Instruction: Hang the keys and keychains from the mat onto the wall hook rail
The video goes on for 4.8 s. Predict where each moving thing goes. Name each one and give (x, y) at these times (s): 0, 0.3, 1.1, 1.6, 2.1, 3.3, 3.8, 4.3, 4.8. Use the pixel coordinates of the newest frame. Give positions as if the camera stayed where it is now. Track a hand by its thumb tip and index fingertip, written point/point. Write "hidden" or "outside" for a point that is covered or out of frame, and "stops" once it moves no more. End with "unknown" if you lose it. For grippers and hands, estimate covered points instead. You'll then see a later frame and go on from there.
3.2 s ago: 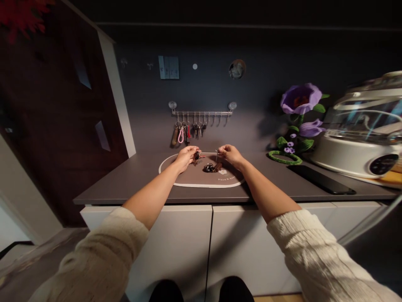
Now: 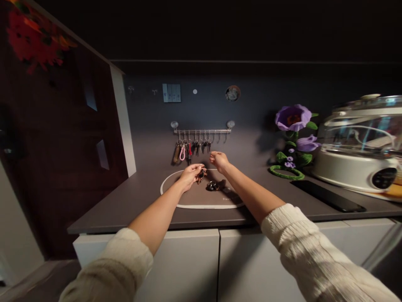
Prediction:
key bunch with silver pendant: (201, 174) (200, 174) (200, 173) (205, 168) (212, 163) (217, 147) (216, 147) stops
right hand: (211, 154)/(211, 153) (206, 163)/(206, 163) (200, 167)/(202, 167) (206, 160)/(208, 162) (213, 154)/(214, 157) (219, 138)/(219, 139) (217, 142)/(217, 144) unknown

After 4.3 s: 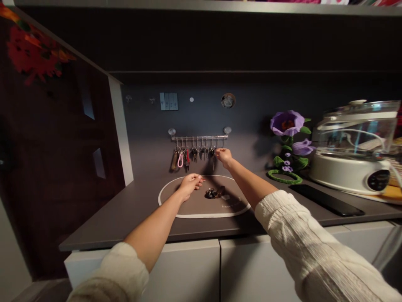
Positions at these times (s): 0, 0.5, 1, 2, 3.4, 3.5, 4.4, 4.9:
black car key with brown leather strap: (214, 193) (214, 193) (214, 193) (212, 188) (210, 185) (210, 186) (214, 183) (221, 161)
left hand: (203, 176)/(202, 178) (205, 178)/(204, 179) (206, 181)/(204, 181) (210, 184)/(206, 182) (203, 174)/(205, 175) (203, 174)/(205, 175) (205, 176)/(205, 177) (204, 178)/(204, 179)

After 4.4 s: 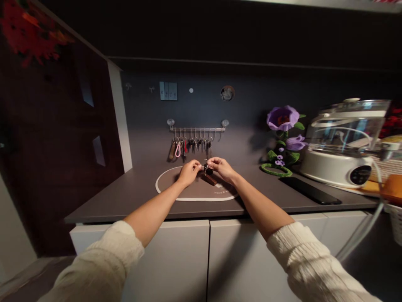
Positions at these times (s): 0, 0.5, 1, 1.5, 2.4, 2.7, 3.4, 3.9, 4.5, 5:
black car key with brown leather strap: (209, 172) (217, 152) (220, 148) (217, 147) (217, 149) stops
left hand: (201, 166)/(201, 166) (200, 167)/(200, 169) (199, 167)/(199, 169) (198, 167)/(199, 169) (194, 164)/(194, 166) (190, 163)/(191, 164) (187, 164)/(187, 163) (188, 169)/(188, 168) (189, 171)/(189, 170) (191, 169)/(192, 168)
right hand: (208, 163)/(209, 164) (216, 141)/(218, 145) (220, 135)/(220, 137) (218, 136)/(219, 137) (217, 139)/(218, 140) (219, 141)/(219, 140) (202, 163)/(200, 161) (194, 170)/(191, 170) (195, 171)/(194, 171) (197, 164)/(198, 166)

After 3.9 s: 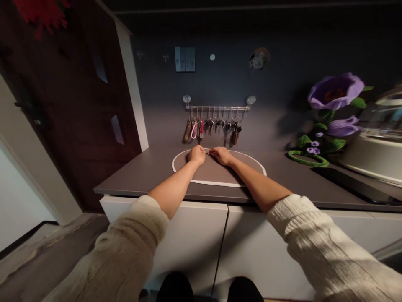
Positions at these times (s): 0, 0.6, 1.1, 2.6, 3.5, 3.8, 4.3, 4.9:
small red key: (209, 154) (210, 153) (213, 152) (247, 124) stops
left hand: (205, 152)/(204, 151) (206, 155)/(206, 153) (208, 152)/(209, 152) (213, 153)/(215, 154) (215, 154)/(215, 149) (219, 153)/(208, 126) (207, 173)/(191, 139) (199, 143)/(185, 129)
right hand: (211, 154)/(208, 154) (212, 154)/(211, 155) (215, 148)/(216, 149) (247, 120)/(247, 118) (246, 131)/(247, 131) (237, 139)/(243, 125) (232, 169)/(243, 141) (240, 139)/(250, 129)

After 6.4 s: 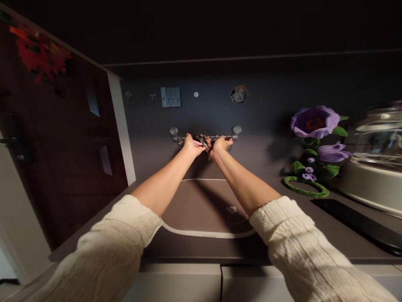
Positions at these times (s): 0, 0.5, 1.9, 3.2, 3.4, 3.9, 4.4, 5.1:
pink loop keychain: (197, 143) (200, 174) (193, 208) stops
red strap keychain: (200, 142) (202, 172) hidden (185, 195) (185, 197) (186, 196) (186, 193) (177, 181)
black car key with brown leather strap: (212, 146) (213, 175) (216, 206) hidden hidden hidden hidden hidden
silver and black key bunch: (205, 141) (206, 172) hidden hidden hidden hidden hidden hidden
left hand: (188, 134)/(201, 133) (202, 154)/(205, 161) (174, 166)/(174, 191) (188, 189)/(188, 190) (189, 194)/(189, 194) (188, 192)/(187, 195) (186, 184)/(186, 187) (177, 169)/(178, 173)
right hand: (223, 136)/(228, 135) (212, 160)/(215, 155) (233, 167)/(236, 192) (197, 184)/(195, 184) (198, 184)/(195, 184) (197, 185)/(193, 185) (195, 186)/(193, 187) (192, 187)/(190, 188)

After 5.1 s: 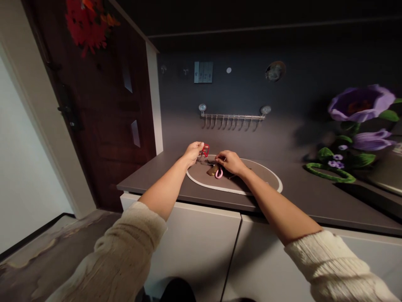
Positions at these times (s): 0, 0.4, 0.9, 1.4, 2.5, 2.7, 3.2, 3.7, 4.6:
red strap keychain: (205, 151) (207, 147) (209, 148) (209, 147) (215, 156) (213, 156) (209, 142) (205, 131) (206, 136)
left hand: (204, 143)/(205, 146) (204, 140)/(206, 142) (207, 140)/(210, 141) (206, 141)/(207, 141) (216, 146)/(214, 147) (216, 146)/(214, 146) (198, 139)/(199, 142) stops
right hand: (217, 159)/(215, 160) (212, 157)/(212, 157) (211, 157)/(212, 157) (216, 151)/(215, 152) (217, 148)/(217, 150) (216, 148)/(217, 149) (211, 133)/(214, 136) (208, 123)/(207, 123) (205, 129)/(205, 129)

